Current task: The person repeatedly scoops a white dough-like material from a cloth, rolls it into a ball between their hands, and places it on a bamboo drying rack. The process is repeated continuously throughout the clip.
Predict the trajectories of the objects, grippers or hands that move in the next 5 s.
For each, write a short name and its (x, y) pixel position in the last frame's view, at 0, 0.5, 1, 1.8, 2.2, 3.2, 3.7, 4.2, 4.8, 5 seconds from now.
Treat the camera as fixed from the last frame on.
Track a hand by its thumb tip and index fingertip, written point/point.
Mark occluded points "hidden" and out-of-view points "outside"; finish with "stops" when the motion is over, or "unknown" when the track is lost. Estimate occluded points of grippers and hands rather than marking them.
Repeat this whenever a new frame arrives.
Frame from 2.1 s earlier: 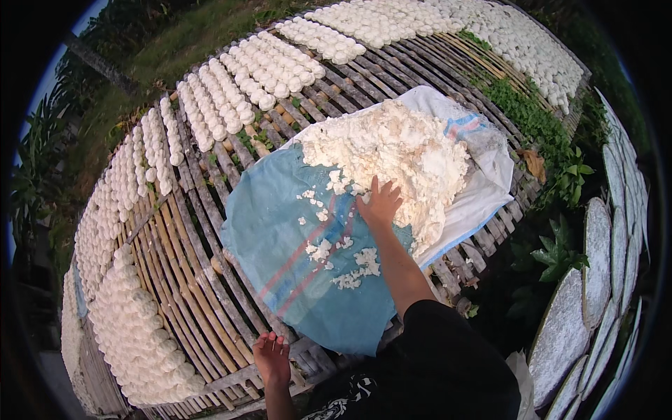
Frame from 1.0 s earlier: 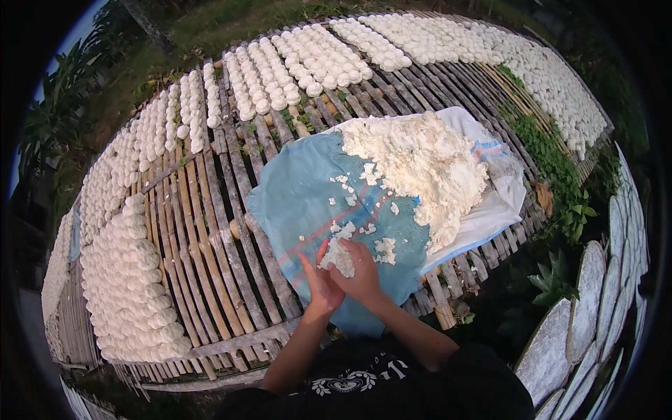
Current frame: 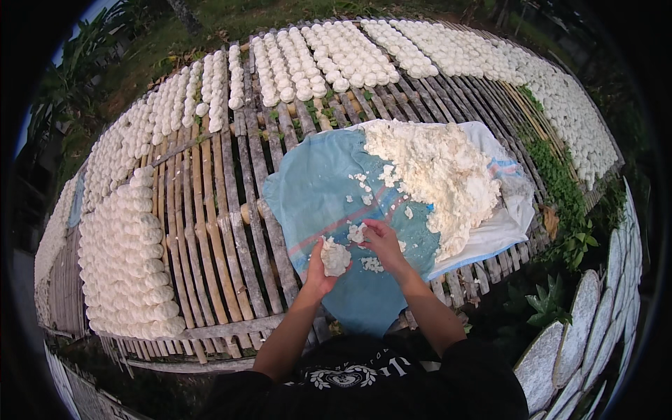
white dough ball: (334, 257) (327, 258) (343, 248) (378, 253) (385, 257) (371, 262) (378, 256) (375, 265) (387, 272) (373, 281)
left hand: (320, 240)/(337, 242) (317, 243)/(330, 241) (328, 229)/(344, 226) (348, 236)/(362, 218) (354, 239)/(366, 219) (345, 238)/(370, 225) (341, 245)/(364, 225) (339, 250)/(365, 234) (347, 251)/(375, 239) (340, 252)/(374, 245)
right hand: (362, 234)/(361, 224) (352, 236)/(348, 228) (355, 237)/(353, 221) (376, 249)/(378, 232) (381, 251)/(391, 226) (388, 258)/(391, 229) (380, 253)/(381, 233) (387, 266)/(390, 242) (402, 265)/(401, 246) (371, 285)/(382, 256)

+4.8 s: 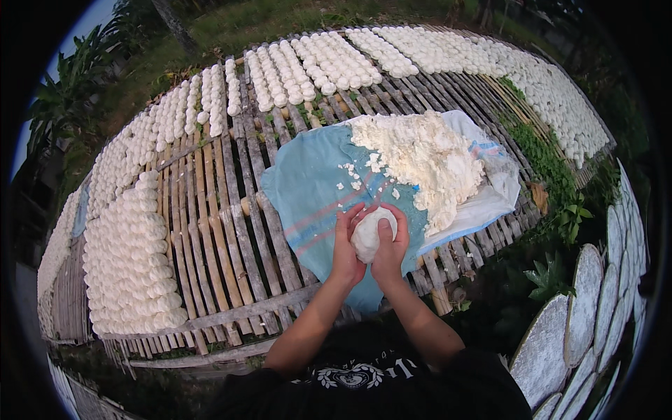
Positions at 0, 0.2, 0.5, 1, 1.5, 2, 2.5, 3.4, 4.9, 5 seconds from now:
white dough ball: (373, 233) (359, 241) (339, 249) (255, 254) (173, 252) (146, 239) (150, 199) (155, 208) (148, 203) (148, 203)
left hand: (334, 214)/(360, 206) (329, 220)/(361, 213) (321, 221)/(349, 213) (256, 232)/(291, 217) (183, 243)/(204, 229) (155, 241)/(167, 227) (173, 264)/(182, 258) (185, 292)/(193, 286) (191, 286)/(201, 283) (195, 285)/(205, 283)
right hand: (384, 221)/(384, 208) (355, 236)/(365, 212) (328, 252)/(341, 219) (267, 274)/(269, 234) (185, 256)/(189, 238) (161, 250)/(158, 229) (158, 205)/(156, 191) (156, 211)/(164, 204) (232, 218)/(234, 213) (260, 215)/(262, 212)

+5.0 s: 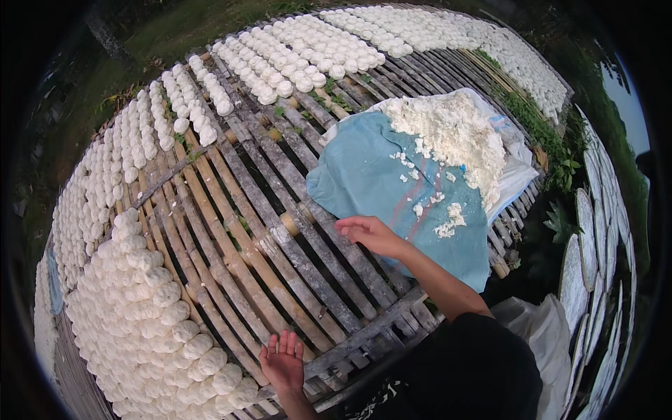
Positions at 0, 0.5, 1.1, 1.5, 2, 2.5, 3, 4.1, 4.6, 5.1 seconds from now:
white dough ball: hidden hidden (422, 151) (462, 168) (463, 197) (455, 193) (442, 202) (449, 220) (455, 203) (461, 213)
left hand: (260, 347)/(273, 339) (353, 316)/(361, 313) (374, 295)/(381, 290) (433, 198)/(436, 198) (440, 188)/(454, 181) (429, 180)/(444, 177) (418, 185)/(438, 179) (422, 200)/(441, 195) (433, 181)/(439, 175) (435, 195)/(453, 187)
right hand: (335, 232)/(327, 227) (428, 136)/(431, 111) (423, 161)/(425, 144) (464, 183)/(454, 157) (461, 219)/(459, 179) (457, 202)/(458, 174) (455, 178)/(447, 170) (459, 205)/(451, 193) (459, 188)/(455, 170) (467, 197)/(460, 178)

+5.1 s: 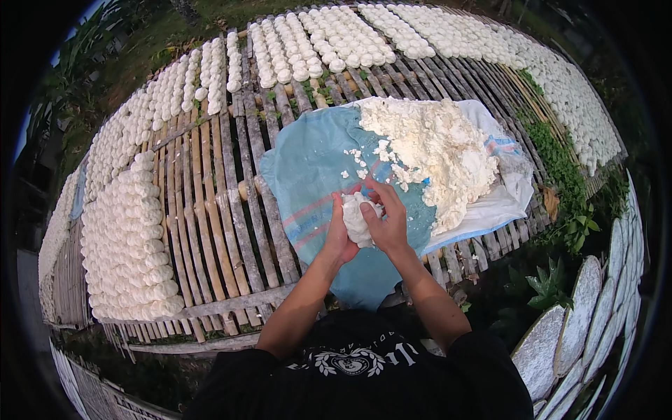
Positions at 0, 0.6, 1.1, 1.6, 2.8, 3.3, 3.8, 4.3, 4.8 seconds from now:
white dough ball: (359, 218) (364, 209) (357, 200) (360, 200) (365, 210) (371, 220) (339, 245) (261, 251) (173, 268)
left hand: (336, 193)/(370, 192) (335, 190)/(359, 180) (331, 181)/(366, 174) (329, 189)/(366, 177) (326, 183)/(360, 171) (332, 194)/(374, 190) (303, 218)/(341, 202) (256, 236)/(286, 220) (189, 252)/(208, 238)
right hand: (358, 202)/(365, 182) (363, 191)/(365, 181) (368, 195)/(369, 174) (386, 198)/(376, 164) (367, 196)/(376, 169) (353, 215)/(366, 189) (328, 240)/(338, 208) (259, 257)/(268, 222) (188, 277)/(183, 239)

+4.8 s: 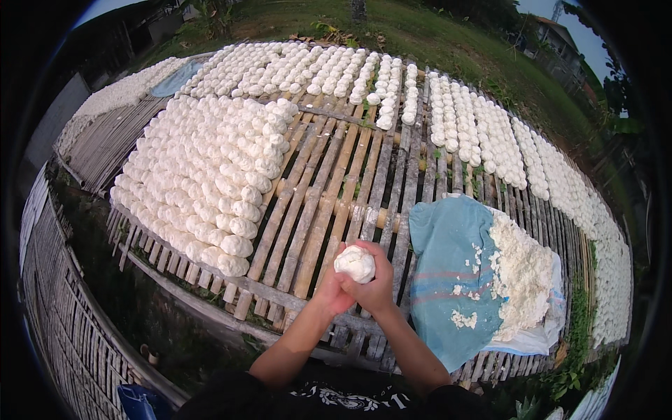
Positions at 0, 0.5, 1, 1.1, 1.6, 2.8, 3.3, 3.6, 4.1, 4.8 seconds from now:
white dough ball: (355, 264) (292, 188) (291, 122) (287, 128) (288, 127) hidden hidden hidden hidden hidden
white dough ball: hidden hidden hidden hidden hidden hidden hidden hidden (492, 286) (486, 310)
left hand: (336, 245)/(366, 247) (268, 215)/(286, 215) (262, 227)/(274, 225) (261, 231)/(272, 228) (268, 237)/(280, 237) (407, 302)/(411, 306) (399, 304)/(404, 307) (387, 299)/(394, 302) (417, 289)/(421, 292) (481, 282)/(486, 284)
right hand: (341, 274)/(367, 238) (301, 191)/(311, 184) (290, 129)/(301, 117) (288, 135)/(295, 123) (315, 161)/(319, 156) (491, 282)/(500, 278) (487, 281)/(488, 273) (492, 284)/(501, 271) (490, 285)/(499, 276) (495, 302)/(501, 287)

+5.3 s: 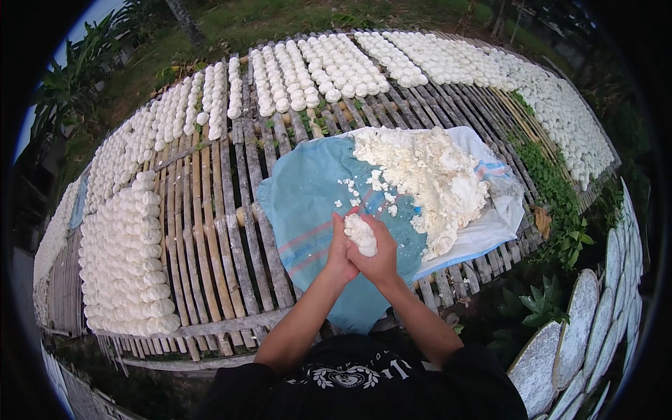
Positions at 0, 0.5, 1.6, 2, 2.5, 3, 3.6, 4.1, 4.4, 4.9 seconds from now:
white dough ball: (360, 235) (362, 237) (354, 241) (360, 236) (358, 249) (358, 247) (344, 248) (327, 264) (338, 258) (354, 247)
left hand: (332, 215)/(359, 208) (337, 223)/(351, 209) (331, 222)/(356, 212) (322, 217)/(353, 209) (338, 224)/(360, 220) (332, 223)/(361, 215) (314, 223)/(346, 223) (304, 241)/(330, 241) (319, 236)/(344, 235) (332, 226)/(365, 226)
right hand: (346, 245)/(365, 214) (353, 238)/(366, 214) (343, 250)/(359, 215) (351, 250)/(365, 221) (347, 265)/(352, 230) (349, 242)/(353, 220) (365, 227)/(365, 208) (373, 261)/(378, 251) (381, 239)/(381, 233) (349, 236)/(356, 217)

